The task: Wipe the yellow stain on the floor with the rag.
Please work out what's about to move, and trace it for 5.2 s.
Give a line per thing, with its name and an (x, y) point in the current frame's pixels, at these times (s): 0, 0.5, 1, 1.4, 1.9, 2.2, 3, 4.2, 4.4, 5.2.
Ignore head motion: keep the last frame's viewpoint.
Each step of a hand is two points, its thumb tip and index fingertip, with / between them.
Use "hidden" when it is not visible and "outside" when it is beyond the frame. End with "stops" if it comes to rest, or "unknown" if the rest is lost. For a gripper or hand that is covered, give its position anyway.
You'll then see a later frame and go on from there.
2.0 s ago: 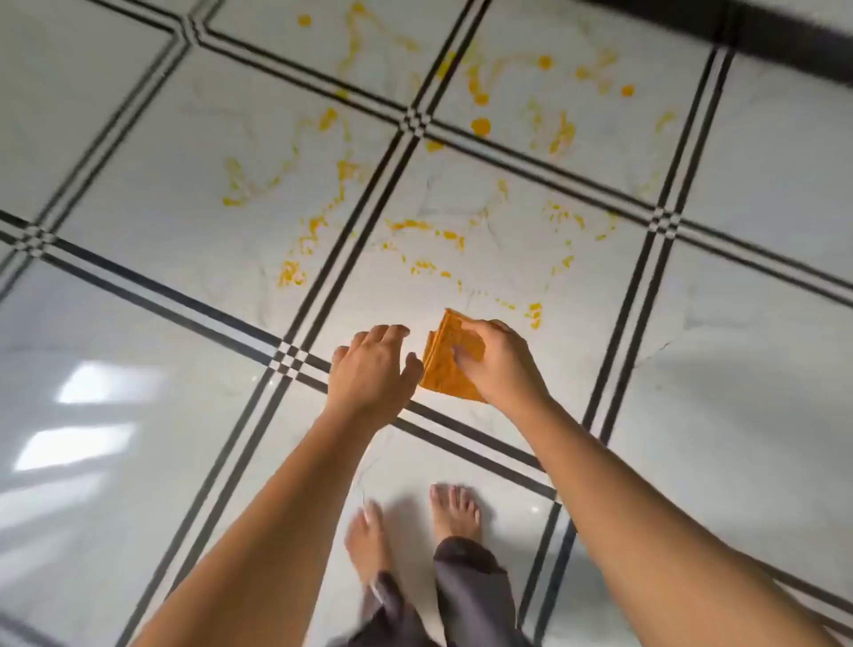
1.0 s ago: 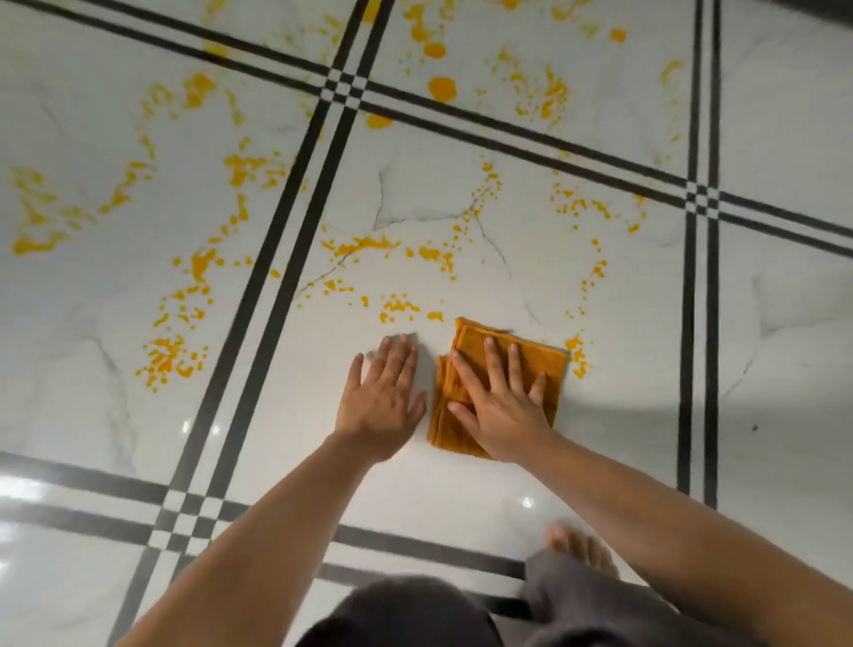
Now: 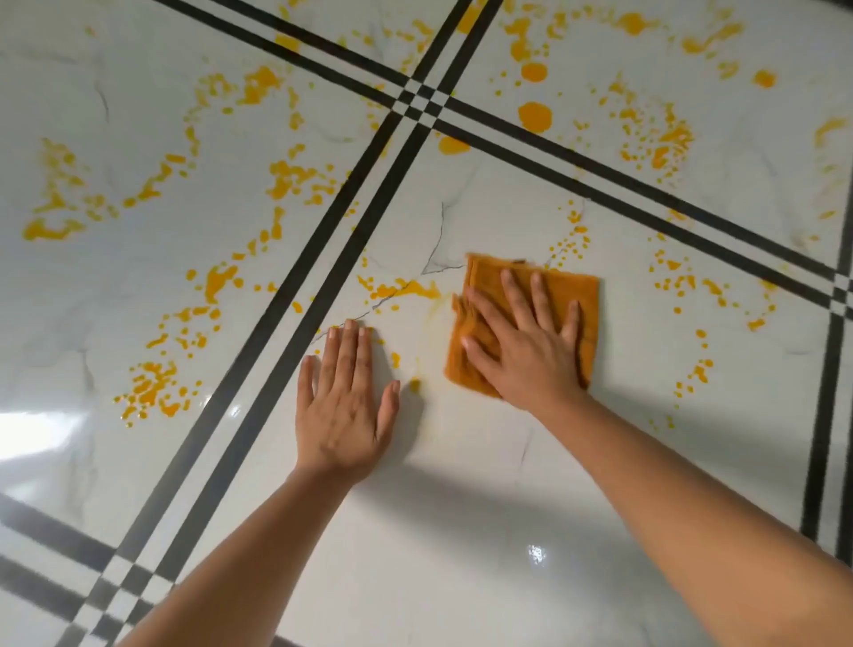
orange rag: (525, 328) (484, 365) (607, 414) (674, 393) (683, 419) (713, 338) (695, 326) (740, 252) (757, 242) (796, 161)
left hand: (392, 375)/(356, 334) (398, 404)/(365, 353) (456, 424)/(435, 368) (530, 415)/(512, 355) (575, 384)/(560, 327) (598, 356)/(582, 301) (596, 297)/(563, 258) (809, 284)/(807, 226) (828, 266)/(820, 211) outside/(840, 127)
right hand: (464, 337)/(472, 286) (429, 378)/(429, 324) (545, 412)/(559, 360) (612, 382)/(633, 342) (624, 415)/(634, 367) (653, 326)/(670, 288) (644, 330)/(644, 285) outside outside outside

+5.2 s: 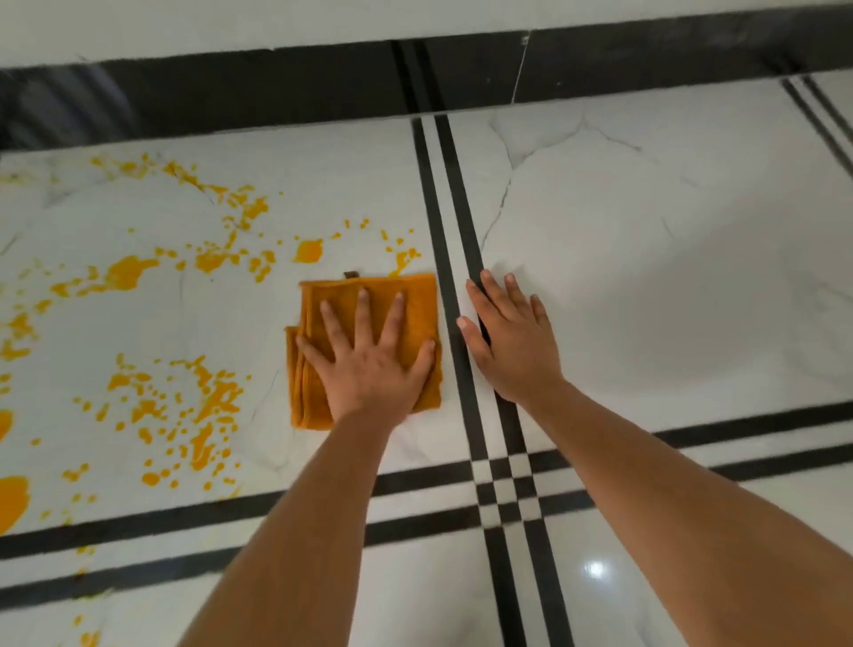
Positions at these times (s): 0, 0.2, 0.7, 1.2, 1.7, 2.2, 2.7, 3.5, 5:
orange rag: (365, 351) (368, 342) (382, 282) (368, 264) (359, 360) (210, 429) (178, 463) (228, 522) outside
left hand: (433, 337)/(391, 285) (419, 324)/(392, 279) (431, 266)/(406, 225) (415, 255)/(395, 212) (414, 346)/(392, 298) (262, 397)/(234, 352) (234, 427)/(198, 380) (289, 498)/(257, 444) outside
right hand: (463, 318)/(470, 279) (460, 302)/(467, 266) (460, 295)/(468, 270) (460, 297)/(469, 272) (451, 313)/(459, 275) (322, 430)/(335, 358) (308, 421)/(329, 372) (309, 420)/(330, 373) outside

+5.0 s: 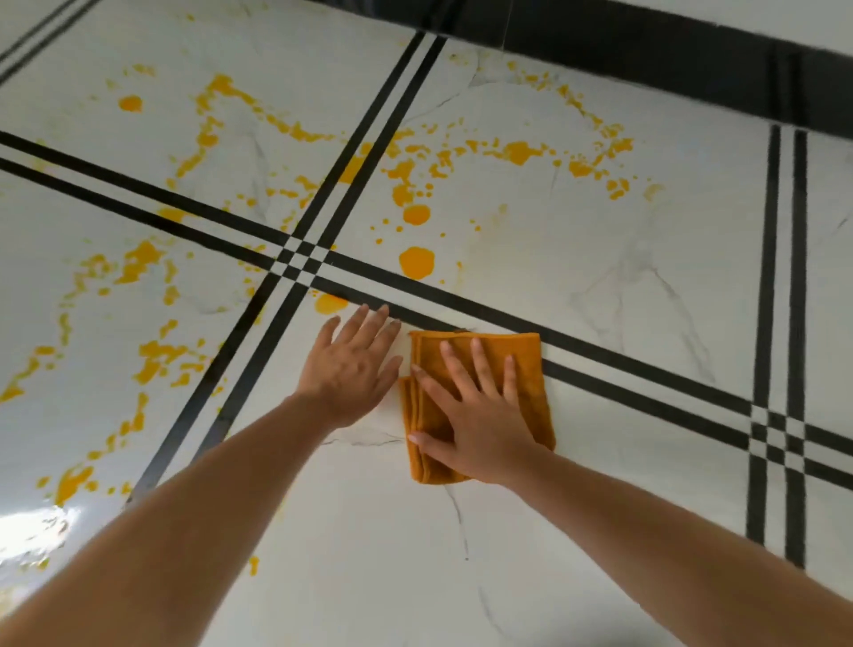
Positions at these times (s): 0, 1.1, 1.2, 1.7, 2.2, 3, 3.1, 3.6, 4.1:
orange rag: (477, 404) (550, 301) (560, 278) (591, 162) (623, 163) (542, 91) (535, 104) (550, 119) (542, 150)
left hand: (402, 351)/(397, 310) (461, 308)/(457, 262) (484, 293)/(476, 250) (551, 182)/(514, 159) (559, 162)/(520, 152) (515, 149)/(470, 134) (514, 150)/(469, 134) (524, 173)/(475, 154) (508, 189)/(463, 178)
right hand: (410, 433)/(415, 365) (499, 295)/(504, 266) (509, 268)/(519, 241) (550, 174)/(539, 150) (585, 166)/(585, 140) (508, 96)/(498, 71) (503, 110)/(489, 84) (520, 129)/(497, 109) (516, 160)/(497, 130)

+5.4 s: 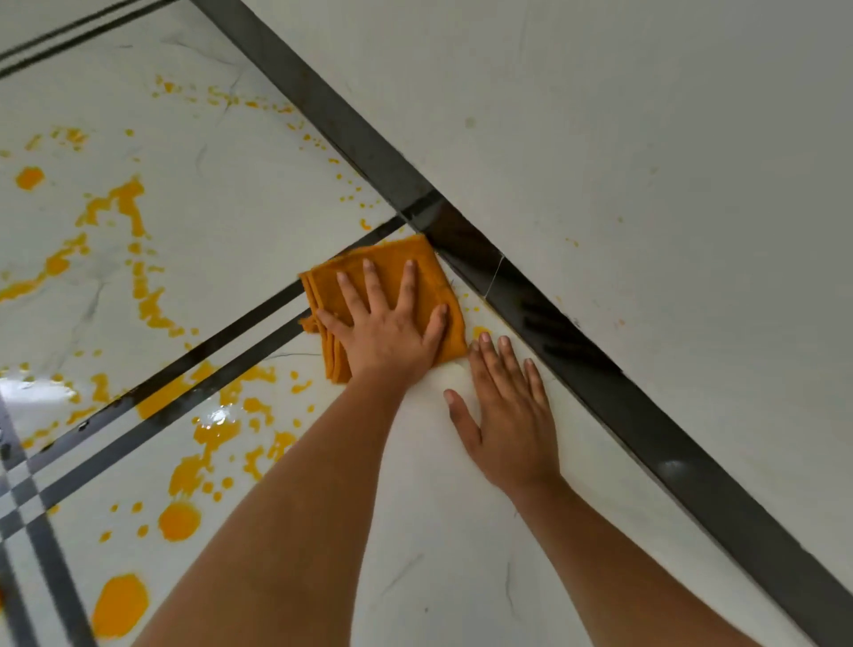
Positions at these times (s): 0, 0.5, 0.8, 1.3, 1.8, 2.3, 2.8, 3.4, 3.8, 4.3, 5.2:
orange rag: (384, 308) (400, 299) (422, 312) (432, 324) (409, 375) (368, 443) (212, 511) (191, 564) (180, 565) (133, 552) (34, 610)
left hand: (443, 303)/(404, 255) (467, 291)/(423, 244) (489, 307)/(431, 260) (495, 328)/(446, 270) (467, 381)/(440, 320) (305, 426)/(303, 378) (51, 460)/(72, 408) (1, 593)/(23, 504) outside outside outside
right hand: (454, 385)/(479, 343) (484, 400)/(515, 356) (498, 423)/(532, 377) (496, 426)/(529, 376) (481, 443)/(515, 379) (383, 440)/(415, 413) (133, 454)/(204, 431) (119, 596)/(138, 521) (110, 604)/(135, 524) (58, 567)/(95, 485) outside

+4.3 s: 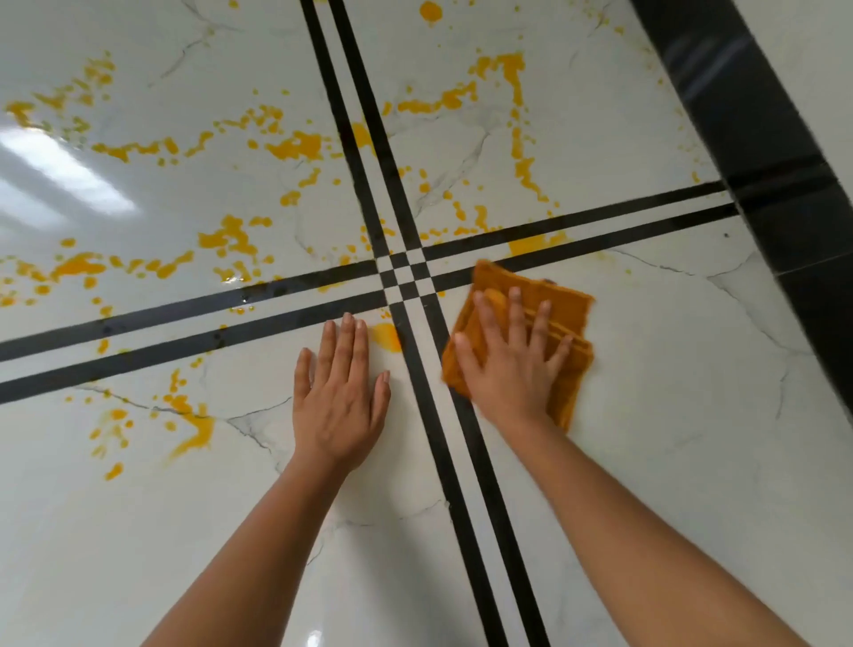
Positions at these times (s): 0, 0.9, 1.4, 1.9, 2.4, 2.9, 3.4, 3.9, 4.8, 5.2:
orange rag: (520, 347) (457, 357) (452, 320) (544, 309) (592, 257) (703, 215) (710, 190) (682, 135) (709, 202) (708, 236)
left hand: (381, 370)/(353, 319) (327, 383)/(289, 334) (351, 377)/(320, 319) (445, 319)/(424, 263) (522, 270)/(494, 222) (641, 227)/(612, 177) (639, 146)/(621, 102) (645, 146)/(619, 103) (643, 185)/(629, 140) (638, 222)/(621, 176)
right hand: (457, 336)/(482, 289) (406, 388)/(397, 336) (389, 320)/(406, 269) (491, 329)/(484, 277) (540, 270)/(534, 228) (658, 202)/(666, 168) (677, 178)/(672, 150) (650, 123)/(646, 99) (674, 185)/(680, 157) (668, 220)/(673, 190)

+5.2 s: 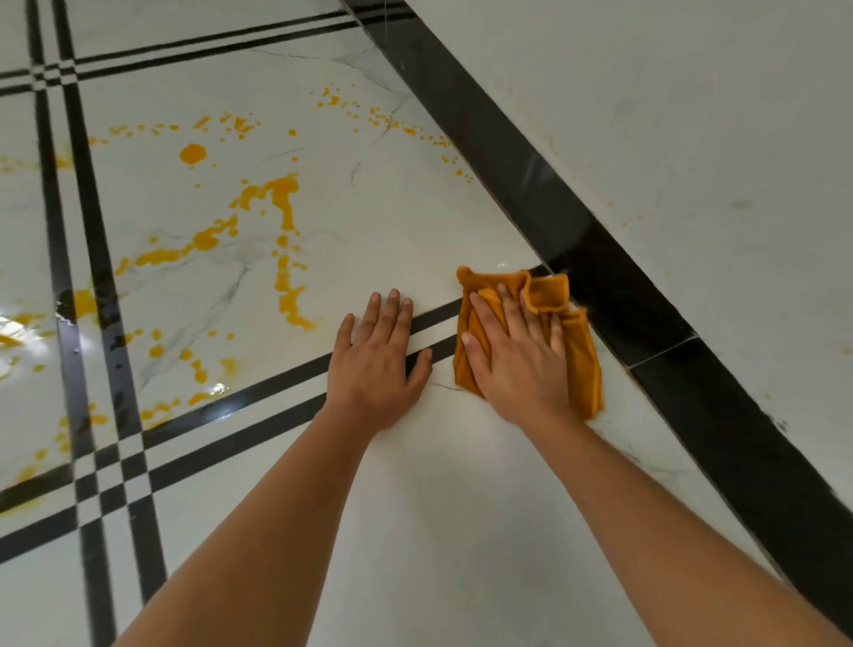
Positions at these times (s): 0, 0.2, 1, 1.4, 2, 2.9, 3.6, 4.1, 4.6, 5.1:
orange rag: (526, 340) (516, 334) (418, 451) (356, 501) (191, 432) (39, 516) outside outside outside outside
left hand: (429, 342)/(406, 289) (412, 369)/(390, 307) (259, 508)/(260, 418) (327, 503)/(309, 420) (233, 435)/(201, 362) (83, 509)/(53, 434) outside outside outside outside
right hand: (469, 332)/(480, 290) (462, 317)/(480, 279) (344, 433)/(373, 376) (399, 462)/(417, 411) (252, 462)/(273, 397) (75, 600)/(146, 487) outside outside outside outside

